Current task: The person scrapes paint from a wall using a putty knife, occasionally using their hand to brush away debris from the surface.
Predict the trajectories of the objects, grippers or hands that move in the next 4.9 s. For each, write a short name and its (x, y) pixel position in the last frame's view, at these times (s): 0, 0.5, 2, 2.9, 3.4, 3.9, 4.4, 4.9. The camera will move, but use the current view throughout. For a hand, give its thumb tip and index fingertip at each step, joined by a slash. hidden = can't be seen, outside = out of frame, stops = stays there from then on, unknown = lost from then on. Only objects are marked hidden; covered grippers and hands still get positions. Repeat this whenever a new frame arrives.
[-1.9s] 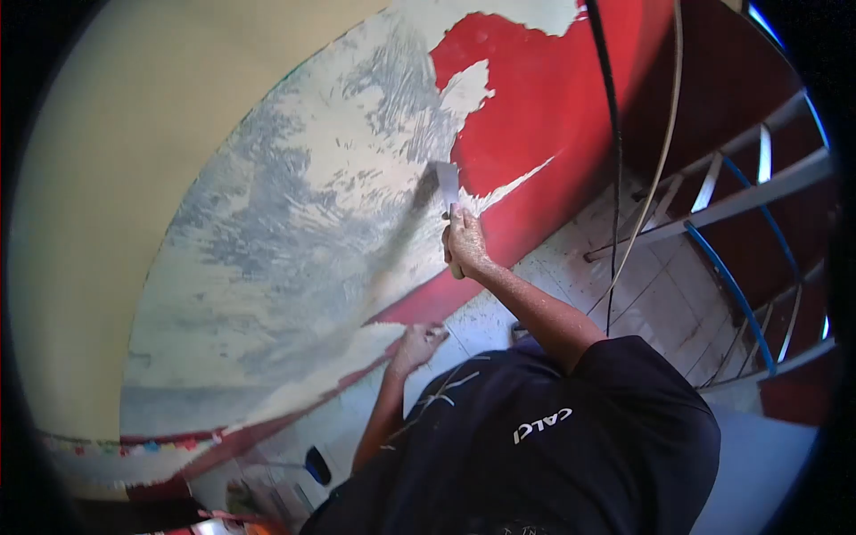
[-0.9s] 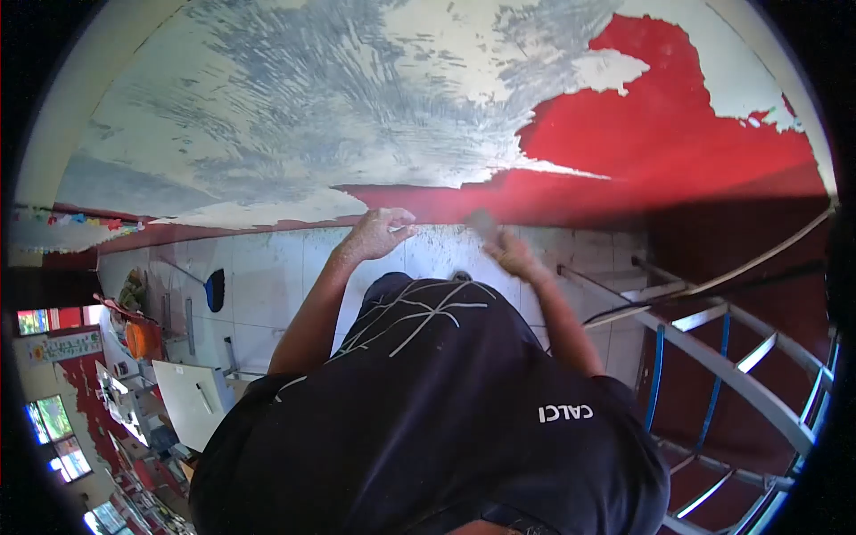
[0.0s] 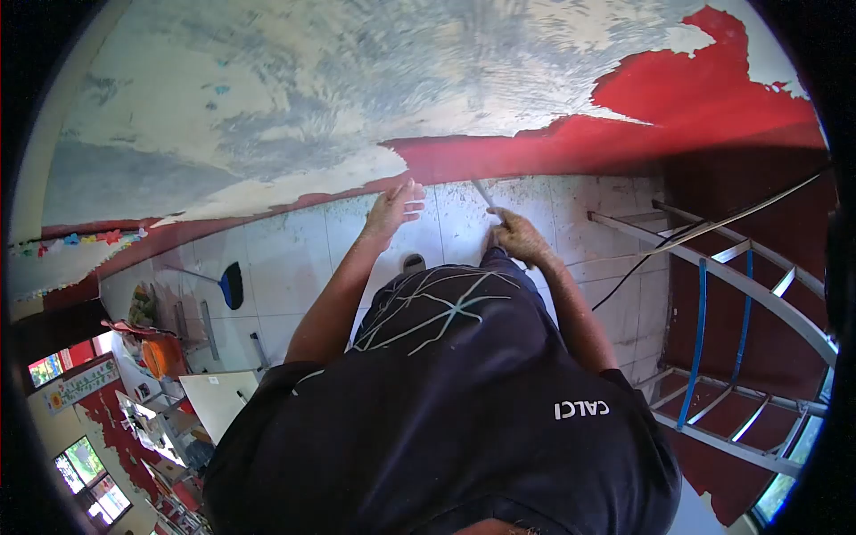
metal putty knife: (490, 203) (431, 249) (455, 217) (601, 130) (583, 133) (587, 117) (579, 115) (578, 118)
left hand: (411, 183)/(420, 188) (413, 206)/(423, 219) (465, 182)/(473, 187) (608, 107)/(606, 111) (591, 111)/(591, 116) (595, 97)/(595, 98) stops
right hand: (496, 231)/(489, 213) (427, 269)/(427, 266) (459, 231)/(448, 231) (606, 139)/(598, 141) (585, 135)/(576, 143) (588, 130)/(582, 138) (578, 133)/(572, 148) (575, 134)/(569, 141)

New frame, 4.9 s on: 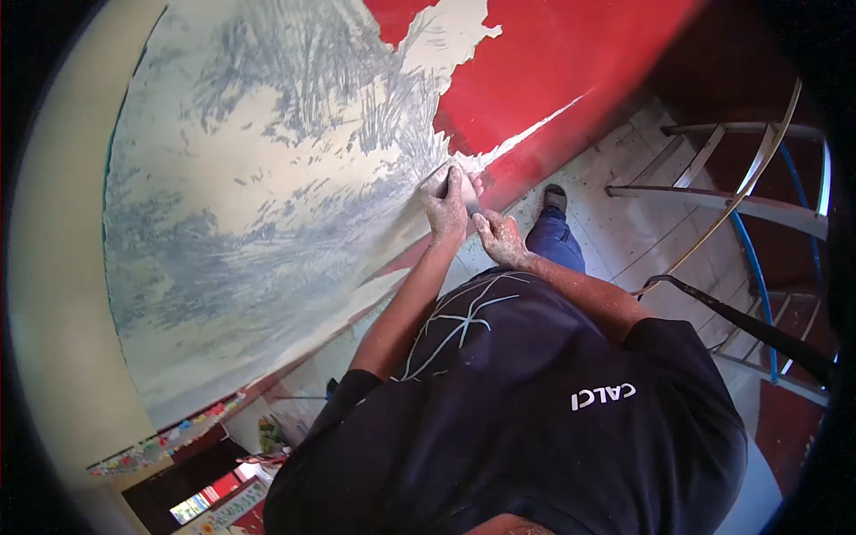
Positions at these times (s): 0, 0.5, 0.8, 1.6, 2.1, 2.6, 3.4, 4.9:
left hand: (457, 169)/(465, 169) (458, 169)/(470, 177) (461, 166)/(471, 176) (461, 160)/(472, 168) (465, 159)/(477, 168) (462, 173)/(473, 179) stops

